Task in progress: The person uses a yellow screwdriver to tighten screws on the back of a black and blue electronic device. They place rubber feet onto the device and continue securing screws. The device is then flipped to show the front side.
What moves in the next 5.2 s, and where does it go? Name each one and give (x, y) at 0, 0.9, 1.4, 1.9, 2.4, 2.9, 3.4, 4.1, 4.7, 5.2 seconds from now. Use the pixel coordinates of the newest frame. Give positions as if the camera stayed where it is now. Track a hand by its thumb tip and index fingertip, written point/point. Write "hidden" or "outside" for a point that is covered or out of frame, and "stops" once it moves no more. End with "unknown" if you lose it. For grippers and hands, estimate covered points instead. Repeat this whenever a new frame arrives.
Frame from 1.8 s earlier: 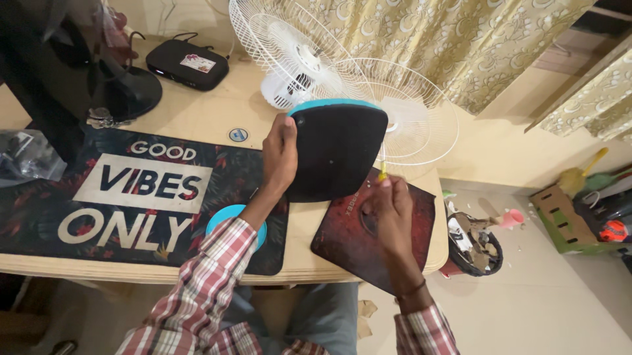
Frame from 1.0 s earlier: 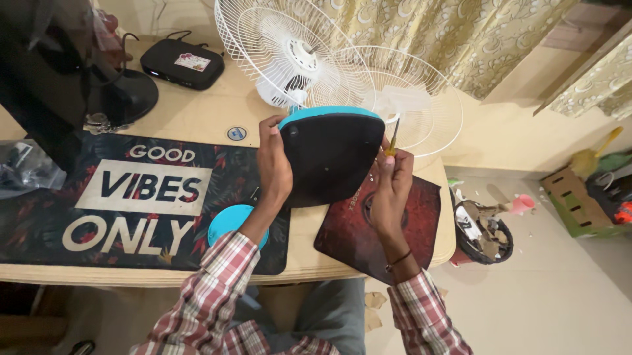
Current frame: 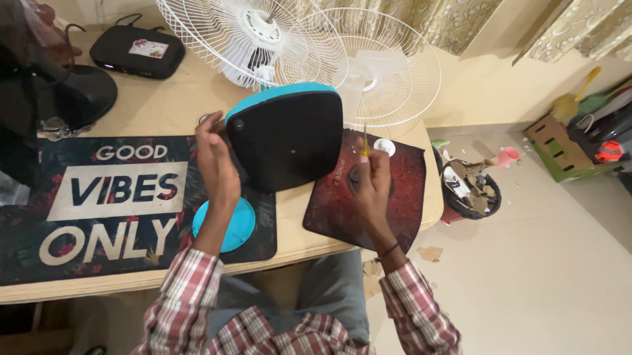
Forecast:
yellow screwdriver: (364, 154) (388, 165) stops
left hand: (213, 136)/(220, 113) (357, 183)/(356, 165) (351, 174)/(358, 160) (349, 174)/(359, 158) (347, 172)/(356, 155) (342, 167)/(349, 156) (347, 174)/(351, 165) (351, 167)/(353, 164) (336, 162)/(341, 160) (337, 162)/(340, 161)
right hand: (364, 158)/(361, 156) (387, 167)/(393, 167) (382, 165)/(389, 162) (389, 163)/(391, 158) (368, 177)/(372, 166) (385, 172)/(387, 168) (390, 171)/(387, 169) (392, 170)/(390, 169) (356, 170)/(356, 166) (350, 167)/(353, 164)

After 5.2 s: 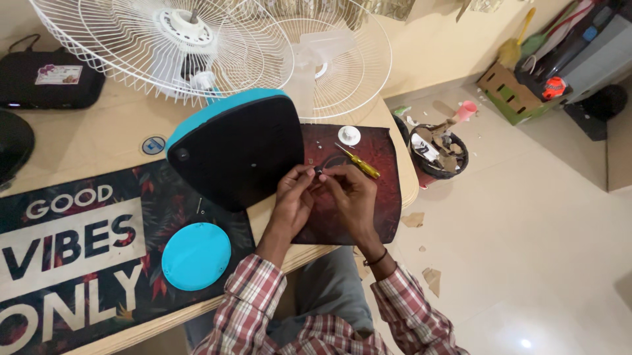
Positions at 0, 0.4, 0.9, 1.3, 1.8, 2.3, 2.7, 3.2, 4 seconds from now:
small black rubber foot: (318, 171) (317, 170) (319, 169) (326, 173) (334, 181) (321, 202) (297, 209) (299, 210) (304, 200)
left hand: (309, 172)/(312, 171) (308, 172)/(313, 170) (311, 174)/(318, 170) (319, 176)/(323, 170) (325, 181)/(326, 174) (312, 206)/(312, 199) (291, 212)/(284, 209) (291, 211)/(289, 213) (299, 199)/(297, 198)
right hand: (324, 177)/(327, 173) (318, 177)/(328, 169) (321, 174)/(324, 170) (331, 178)/(330, 174) (338, 181)/(334, 178) (328, 200)/(329, 188) (309, 204)/(298, 190) (306, 207)/(299, 198) (311, 201)/(312, 189)

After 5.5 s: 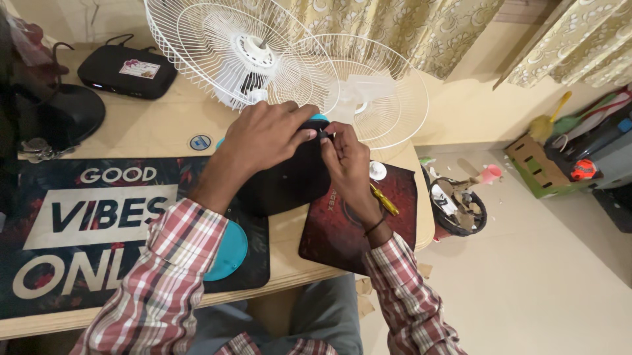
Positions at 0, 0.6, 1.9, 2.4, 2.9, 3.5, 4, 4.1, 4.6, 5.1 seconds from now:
table fan with black and blue base: (280, 163) (279, 164) (280, 167) (280, 164) (267, 167) (273, 161) stops
yellow screwdriver: (381, 198) (381, 198) (381, 198) (381, 198) (381, 198) (379, 191) (387, 185) (383, 177) (340, 168) (332, 160)
small black rubber foot: (324, 134) (323, 129) (322, 131) (320, 128) (298, 129) (296, 124) (308, 126) stops
left hand: (314, 134)/(312, 109) (313, 137)/(310, 111) (313, 141)/(308, 113) (309, 142)/(308, 107) (297, 140)/(298, 111) (294, 130)/(296, 106) (306, 133)/(309, 108) (307, 133)/(310, 111) (305, 132)/(310, 105) (306, 131)/(309, 104)
right hand: (324, 137)/(327, 131) (323, 135)/(332, 131) (324, 136)/(321, 119) (321, 132)/(323, 115) (303, 133)/(314, 121) (382, 188)/(390, 183) (384, 187)/(388, 183) (380, 181)/(384, 178) (336, 172)/(342, 156) (330, 168)/(331, 148)

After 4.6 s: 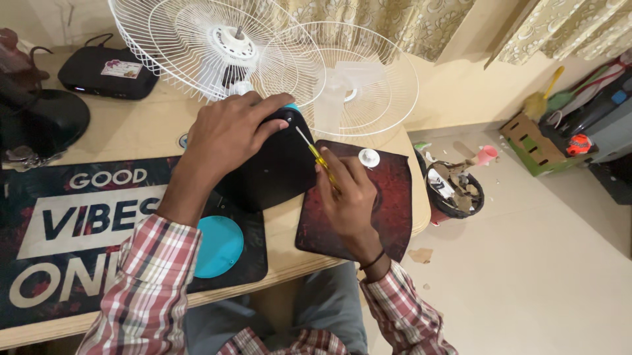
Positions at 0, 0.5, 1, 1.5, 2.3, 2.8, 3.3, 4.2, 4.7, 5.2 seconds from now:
yellow screwdriver: (320, 161) (311, 152) (309, 148) (310, 146) (321, 158) (315, 154) (311, 151) stops
right hand: (321, 164)/(324, 147) (313, 160)/(313, 140) (313, 159)/(313, 138) (319, 147)/(310, 144) (322, 165)/(329, 153) (323, 167)/(326, 145) (319, 161)/(321, 143) stops

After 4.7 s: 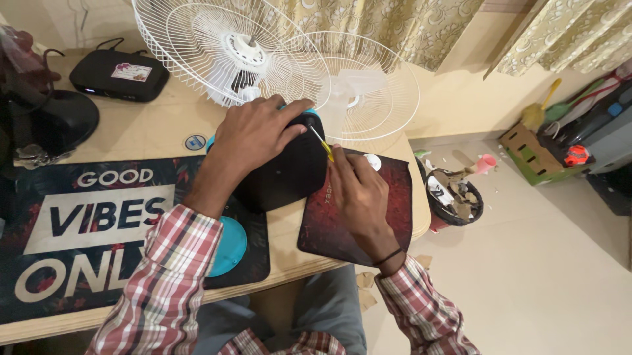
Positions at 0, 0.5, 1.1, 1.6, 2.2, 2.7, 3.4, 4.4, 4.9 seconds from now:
right hand: (331, 164)/(336, 146) (333, 165)/(332, 145) (335, 152)/(324, 152) (339, 157)/(329, 152) (333, 162)/(332, 142) (331, 162)/(328, 139) (340, 150)/(326, 149) (330, 164)/(330, 140) (330, 165)/(328, 140)

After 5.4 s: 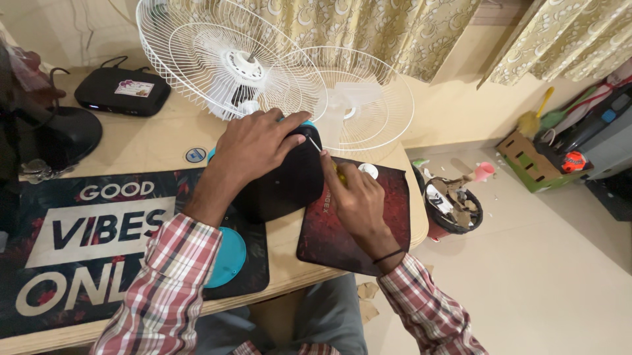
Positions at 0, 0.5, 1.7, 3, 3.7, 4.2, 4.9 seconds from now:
yellow screwdriver: (328, 160) (324, 151) (321, 163) (316, 151) (319, 154) (315, 159) (344, 171)
left hand: (304, 139)/(306, 113) (303, 140)/(304, 113) (301, 138)/(305, 114) (274, 150)/(288, 108) (280, 150)/(285, 110) (285, 152)/(286, 110) (288, 142)/(288, 114)
right hand: (331, 174)/(323, 152) (329, 170)/(324, 148) (326, 165)/(316, 161) (325, 174)/(321, 151) (318, 158)/(322, 156) (326, 158)/(314, 162) (341, 176)/(340, 158)

